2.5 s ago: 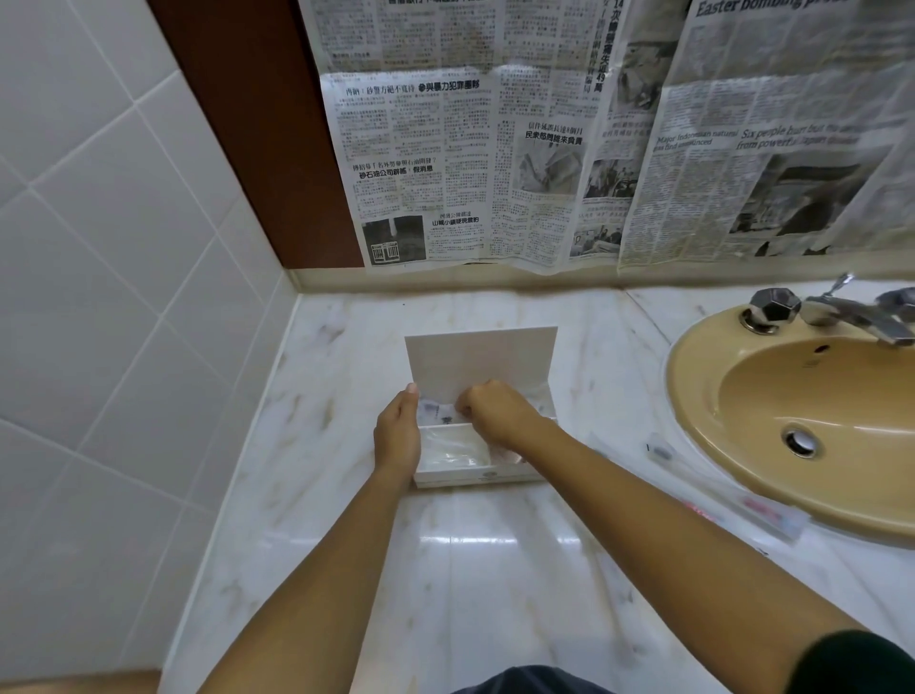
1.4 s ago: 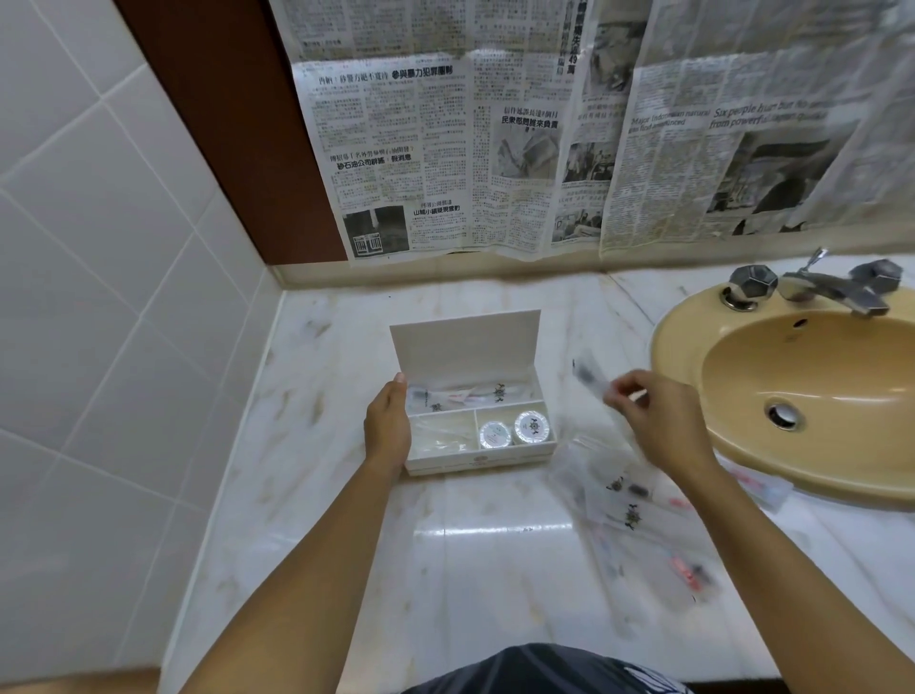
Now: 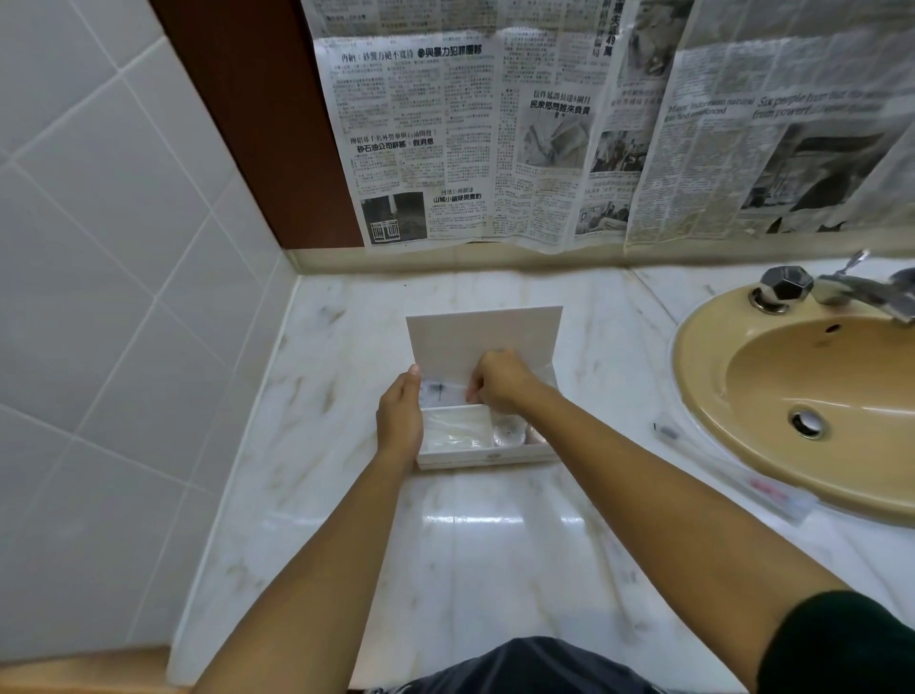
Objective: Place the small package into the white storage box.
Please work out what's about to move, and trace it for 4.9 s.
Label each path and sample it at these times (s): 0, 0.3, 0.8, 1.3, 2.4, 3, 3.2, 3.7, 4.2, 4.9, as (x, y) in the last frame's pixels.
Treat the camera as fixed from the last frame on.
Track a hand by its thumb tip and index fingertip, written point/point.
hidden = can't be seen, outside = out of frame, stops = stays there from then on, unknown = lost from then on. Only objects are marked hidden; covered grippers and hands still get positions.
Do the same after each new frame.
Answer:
wrapped toothbrush kit: (457, 393) (475, 393) (487, 392) (487, 392) hidden hidden hidden hidden hidden hidden
wrapped toothbrush kit: (736, 474) (736, 474) (736, 474) (678, 404) (454, 389) (473, 390) (488, 388) stops
small clear cotton swab packet: (615, 446) (615, 446) (615, 446) (615, 446) (615, 446) (616, 443) (616, 442) (616, 440) (509, 375) (448, 429)
right hand: (477, 395)/(474, 395) (497, 390)/(475, 391) (675, 440)/(671, 405) (670, 406)/(672, 404) (480, 392)/(476, 403) (510, 373)/(488, 372) (580, 383)/(565, 379) (626, 451)/(626, 450) (521, 381)/(521, 379) (452, 430)/(448, 424)

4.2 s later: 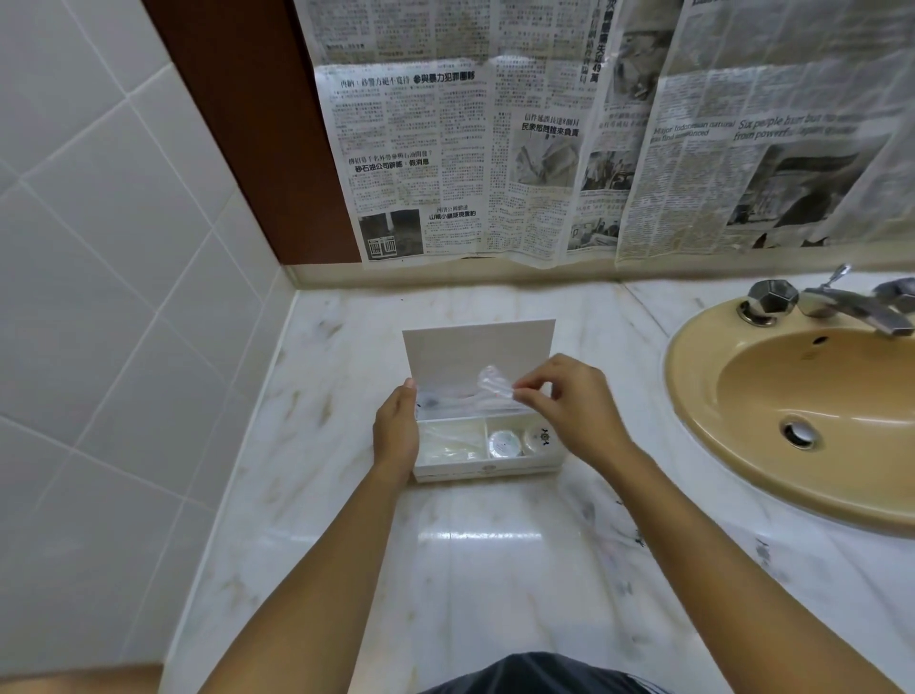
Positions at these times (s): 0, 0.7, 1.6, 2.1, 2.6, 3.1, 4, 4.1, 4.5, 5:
small clear cotton swab packet: (503, 386) (444, 441) stops
wrapped toothbrush kit: (739, 539) (739, 539) (687, 517) (578, 349) (474, 381) (444, 405) (483, 401) stops
long clear toiletry packet: (664, 535) (664, 535) (664, 535) (664, 535) (664, 535) (664, 535) (664, 535) (662, 512) (652, 452) (521, 334)
right hand: (516, 392)/(515, 390) (448, 442)/(443, 436) (661, 516)/(660, 508) (580, 310)/(577, 303) (461, 378)/(466, 378) (454, 408)/(445, 415) (628, 550)/(624, 511) (630, 553)/(629, 517) (606, 448)/(611, 451) (506, 312)/(506, 314)

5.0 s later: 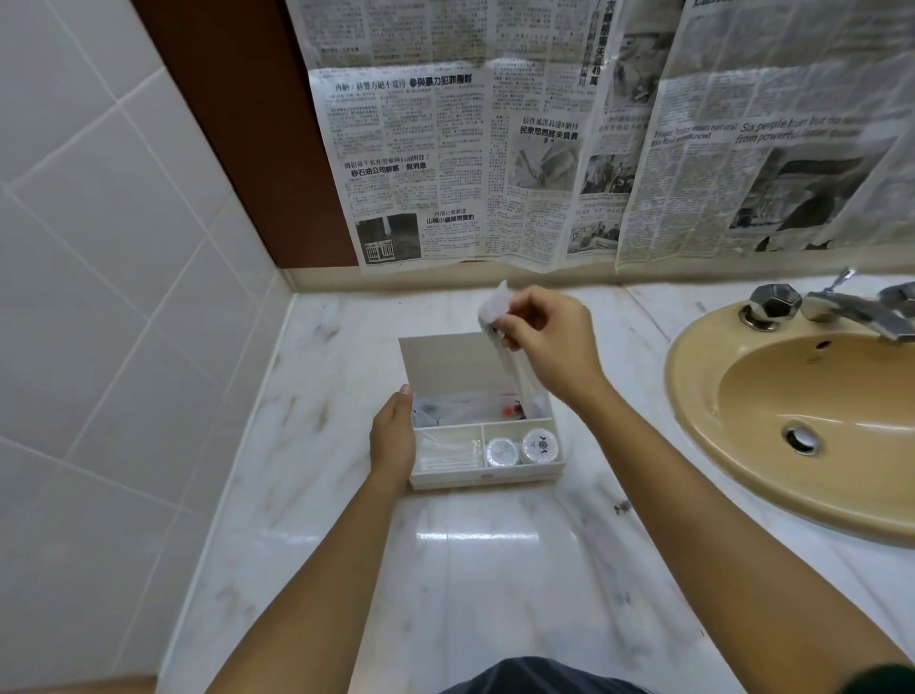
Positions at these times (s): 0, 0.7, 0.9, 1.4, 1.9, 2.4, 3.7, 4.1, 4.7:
long clear toiletry packet: (515, 353) (484, 407) (495, 407) (495, 406) (471, 412) (471, 412) hidden hidden hidden
wrapped toothbrush kit: (632, 521) (632, 521) (632, 521) (632, 521) (632, 521) (632, 521) (460, 409) (496, 403) (467, 407)
right hand: (504, 320)/(504, 323) (439, 410)/(441, 416) (450, 410)/(449, 421) (444, 408)/(440, 412) (492, 389)/(473, 388) (613, 519)/(617, 493) (466, 400)/(459, 398) (467, 412)/(462, 418) (484, 399)/(458, 392)

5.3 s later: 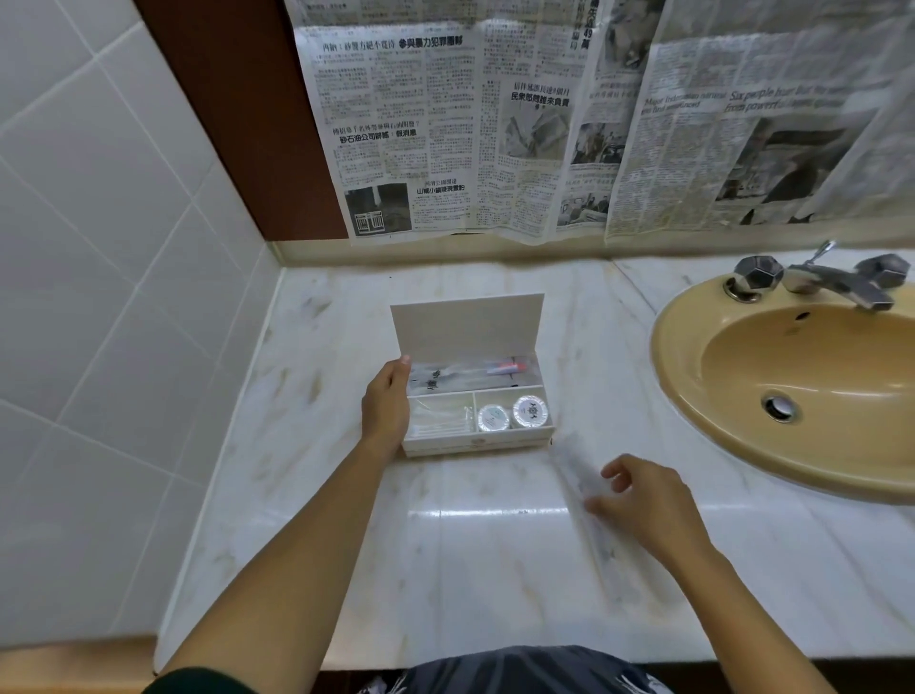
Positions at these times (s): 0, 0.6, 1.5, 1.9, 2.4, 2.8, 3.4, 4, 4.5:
long clear toiletry packet: (618, 522) (541, 325) (473, 372) (473, 373) (470, 375) (470, 375) (470, 375) hidden hidden
wrapped toothbrush kit: (599, 534) (599, 534) (599, 534) (599, 534) (599, 534) (597, 506) (486, 304) (451, 377) (446, 377)
right hand: (589, 504)/(603, 483) (551, 312)/(550, 309) (467, 375)/(458, 379) (465, 375)/(457, 376) (572, 424)/(566, 417) (582, 488)/(591, 476) (491, 307)/(491, 301) (455, 385)/(448, 386) (467, 380)/(450, 387)

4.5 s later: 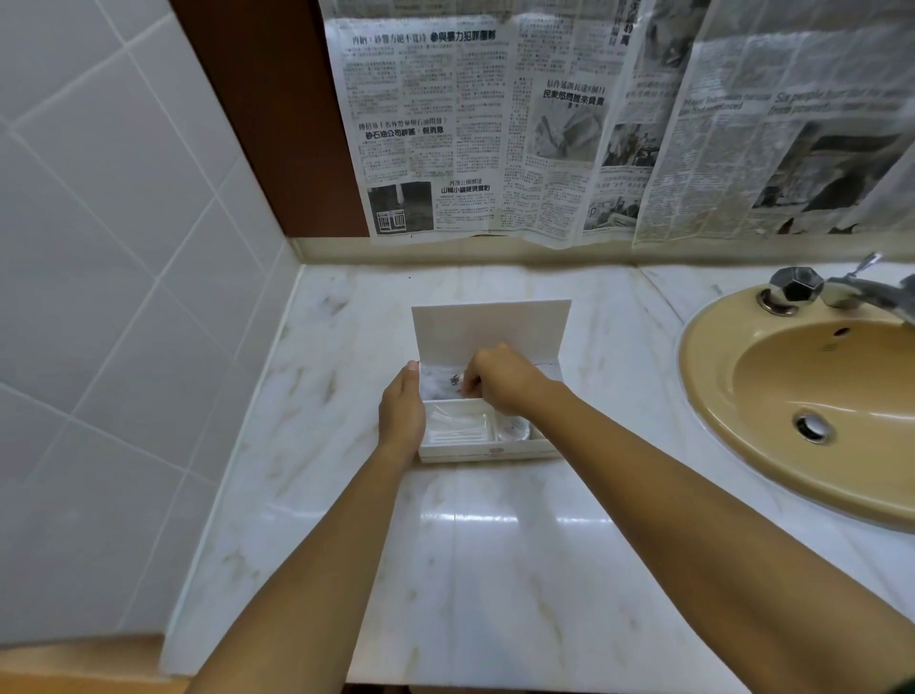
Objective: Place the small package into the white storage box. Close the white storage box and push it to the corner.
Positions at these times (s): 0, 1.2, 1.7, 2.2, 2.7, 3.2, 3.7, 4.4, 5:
white storage box with hinged lid: (492, 399) (506, 398) (510, 400) (509, 410) (508, 410) (507, 408) (437, 358) (325, 290) (330, 273)
wrapped toothbrush kit: (465, 382) (502, 384) (502, 384) hidden hidden hidden hidden hidden hidden
left hand: (413, 362)/(426, 363) (446, 367)/(462, 372) (425, 304)/(434, 344) (437, 376)/(433, 391) (440, 419)/(421, 441) (438, 425)/(435, 467) (372, 378)/(381, 408) (301, 304)/(317, 328) (305, 285)/(323, 308)
right hand: (486, 385)/(468, 392) (558, 360)/(538, 364) (592, 303)/(585, 332) (582, 393)/(585, 378) (583, 437)/(586, 425) (581, 434)/(580, 424) (502, 376)/(504, 370) (379, 306)/(389, 304) (380, 288)/(393, 286)

